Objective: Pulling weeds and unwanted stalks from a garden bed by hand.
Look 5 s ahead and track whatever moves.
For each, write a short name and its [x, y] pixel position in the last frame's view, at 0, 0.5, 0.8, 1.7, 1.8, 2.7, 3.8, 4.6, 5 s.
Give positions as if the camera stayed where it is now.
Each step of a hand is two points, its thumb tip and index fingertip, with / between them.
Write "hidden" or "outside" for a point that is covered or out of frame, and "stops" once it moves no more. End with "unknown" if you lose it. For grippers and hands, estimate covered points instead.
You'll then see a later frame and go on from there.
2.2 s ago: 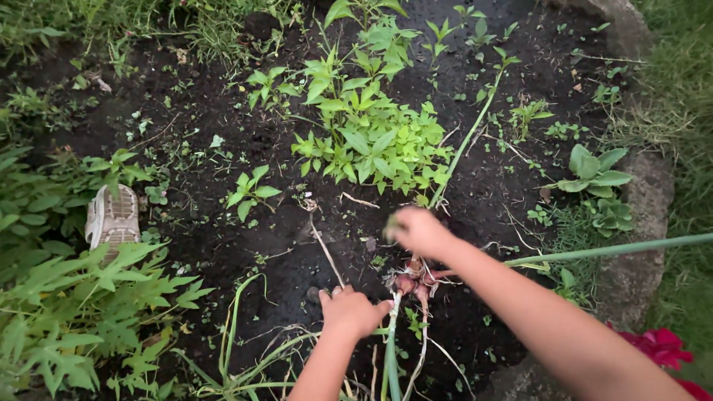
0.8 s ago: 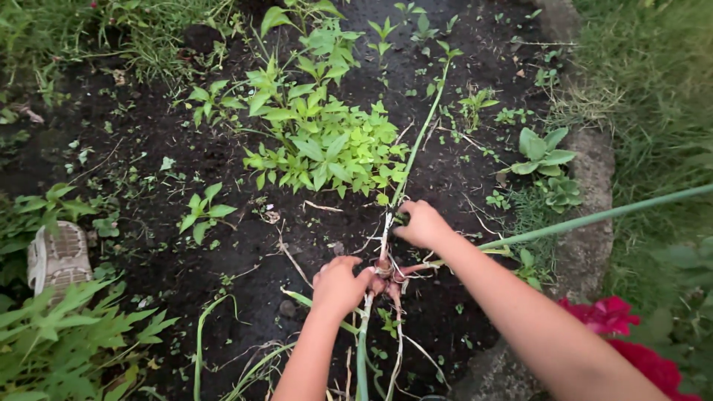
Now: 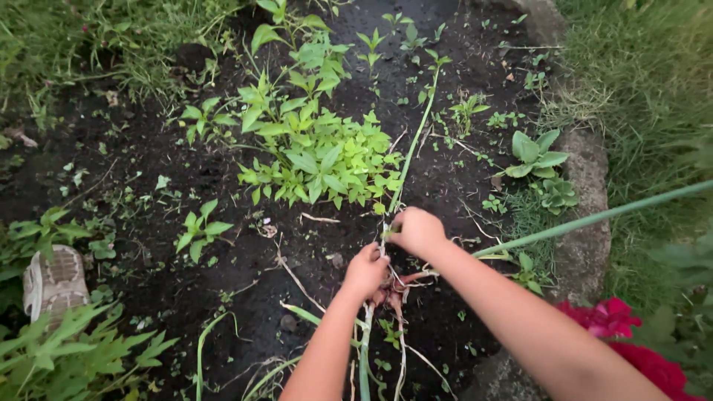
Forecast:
long green onion stalk: [410, 156] [408, 128] [397, 114] [447, 109] [448, 107] [445, 108] [427, 123] [420, 115] [421, 120]
left hand: [387, 257]/[383, 245] [382, 249]/[383, 245] [383, 251]/[384, 247] [379, 222]/[382, 215] [373, 219]/[377, 213] [391, 228]/[388, 216] [376, 273]/[374, 268] [380, 268]/[380, 265] [377, 279]/[383, 271]
right hand: [387, 239]/[397, 232] [421, 198]/[428, 202] [392, 219]/[396, 207] [383, 243]/[376, 235] [383, 244]/[380, 238] [392, 229]/[385, 227] [380, 244]/[378, 242] [394, 249]/[394, 246] [355, 236]/[350, 218]

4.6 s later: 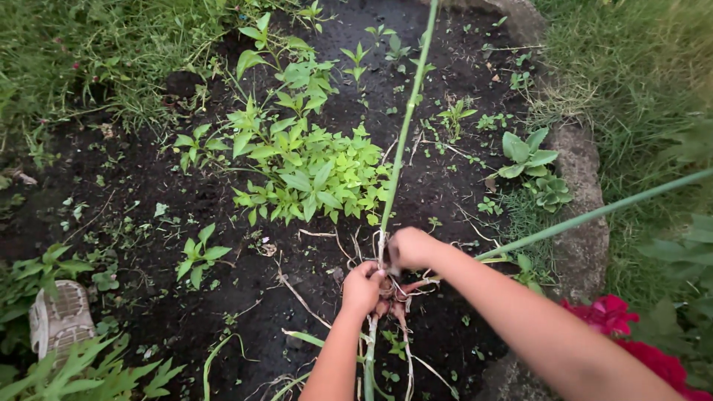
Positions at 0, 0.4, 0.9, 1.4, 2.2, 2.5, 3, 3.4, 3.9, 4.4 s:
long green onion stalk: [408, 120] [409, 124] [394, 153] stops
left hand: [382, 273]/[382, 270] [381, 285]/[386, 275] [347, 277]/[347, 275] [339, 270]/[326, 261] [347, 271]/[339, 260] [354, 269]/[348, 259] [356, 271]/[351, 260] [356, 266]/[350, 258] [350, 270]/[344, 259] [323, 264]/[315, 258]
right hand: [395, 253]/[395, 250] [354, 244]/[348, 227] [349, 278]/[342, 267] [406, 231]/[404, 228] [457, 192]/[458, 188] [467, 187]/[468, 188] [474, 194]/[473, 196] [472, 187]/[483, 197] [469, 201]/[469, 201] [421, 172]/[416, 169]

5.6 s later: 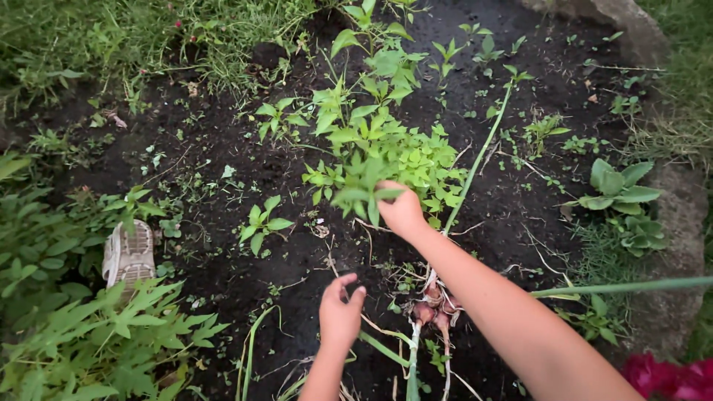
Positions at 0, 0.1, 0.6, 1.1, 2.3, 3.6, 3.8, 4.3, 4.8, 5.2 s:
broad-leaved weed sprig: [363, 192] [366, 202] [380, 226] [375, 215] [432, 265] hidden hidden hidden hidden hidden
left hand: [362, 292]/[354, 279] [360, 280]/[353, 268] [383, 239]/[378, 239] [375, 231]/[373, 229] [369, 263]/[357, 252] [356, 269]/[345, 255] [354, 269]/[343, 256] [347, 274]/[336, 262] [333, 278]/[322, 265] [328, 285]/[316, 270]
right hand: [375, 199]/[374, 191] [380, 213]/[378, 203] [387, 235]/[380, 227] [383, 207]/[377, 221] [405, 231]/[407, 244] [361, 225]/[350, 203] [364, 231]/[350, 214] [356, 185]/[351, 180] [357, 198]/[357, 196] [360, 193]/[359, 189]

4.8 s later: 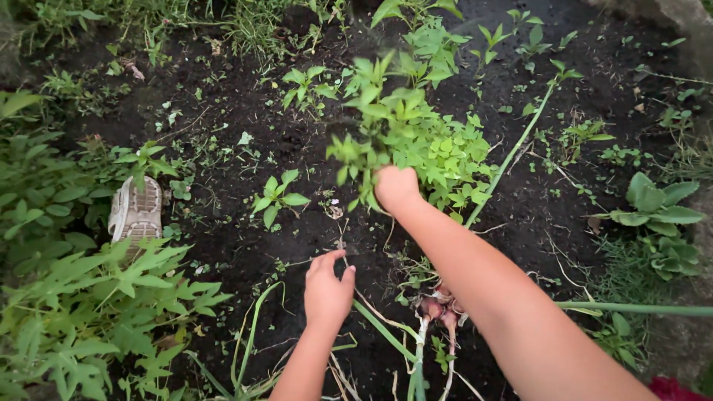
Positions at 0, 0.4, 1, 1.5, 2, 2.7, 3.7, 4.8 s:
thin grassy weed tuft: [384, 150] [391, 152] [408, 228] [417, 246] [399, 265] [264, 279] outside outside
left hand: [351, 268]/[341, 253] [346, 274]/[335, 257] [385, 262]/[376, 249] [393, 280]/[375, 246] [386, 290]/[366, 260] [265, 383]/[210, 289] outside [283, 363]/[281, 342]
right hand: [383, 187]/[382, 185] [385, 182]/[384, 178] [418, 259]/[415, 259] [463, 269]/[461, 259] [435, 280]/[420, 267] [267, 323]/[250, 307] [258, 389]/[262, 377] [309, 271]/[307, 268]

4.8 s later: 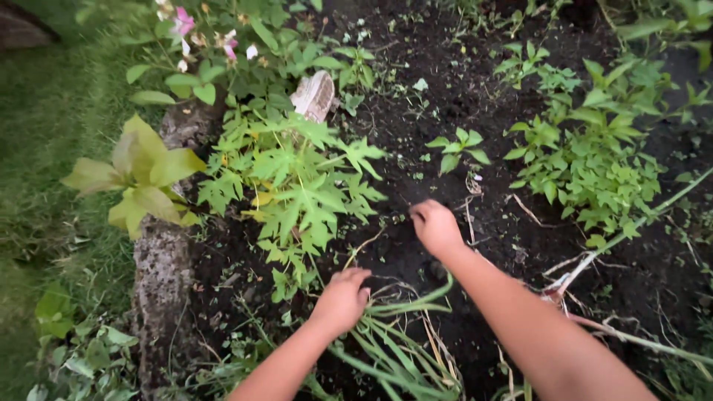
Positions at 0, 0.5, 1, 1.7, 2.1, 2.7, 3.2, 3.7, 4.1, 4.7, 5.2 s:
left hand: [366, 291]/[367, 272] [343, 290]/[336, 264] [354, 260]/[350, 241] [336, 293]/[332, 285] [311, 318]/[310, 307] [294, 303]/[296, 298] [305, 297]/[293, 300] [251, 298]/[249, 299] [250, 290]/[238, 287] [363, 267]/[379, 231] [379, 233]/[379, 207]
right hand: [415, 217]/[413, 213] [416, 218]/[410, 210] [408, 221]/[414, 219] [370, 280]/[362, 268] [360, 268]/[358, 264] [337, 241]/[337, 231] [320, 310]/[316, 305] [311, 289]/[313, 267] [300, 297]/[307, 289] [427, 189]/[430, 175] [419, 175]/[420, 175]

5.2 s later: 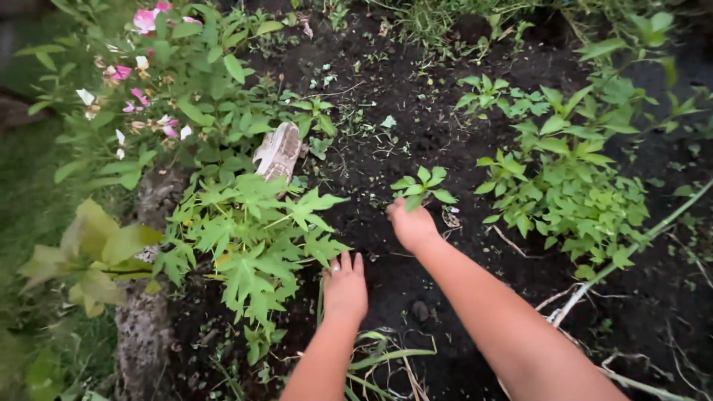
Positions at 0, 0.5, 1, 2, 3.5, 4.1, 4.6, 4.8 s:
white sandal with brown tread: [278, 153] [278, 153] [278, 153] [278, 153] [339, 221] outside outside outside
left hand: [354, 281]/[353, 253] [345, 285]/[346, 249] [353, 300]/[347, 249] [338, 278]/[340, 248] [320, 220]/[316, 232] outside outside [87, 393]/[57, 397]
right hand: [393, 218]/[394, 217] [393, 205]/[393, 202] [404, 188]/[393, 182] [352, 186]/[356, 185] [387, 203]/[384, 205] [263, 362]/[254, 354] [216, 400]/[216, 394] [239, 371]/[249, 372]

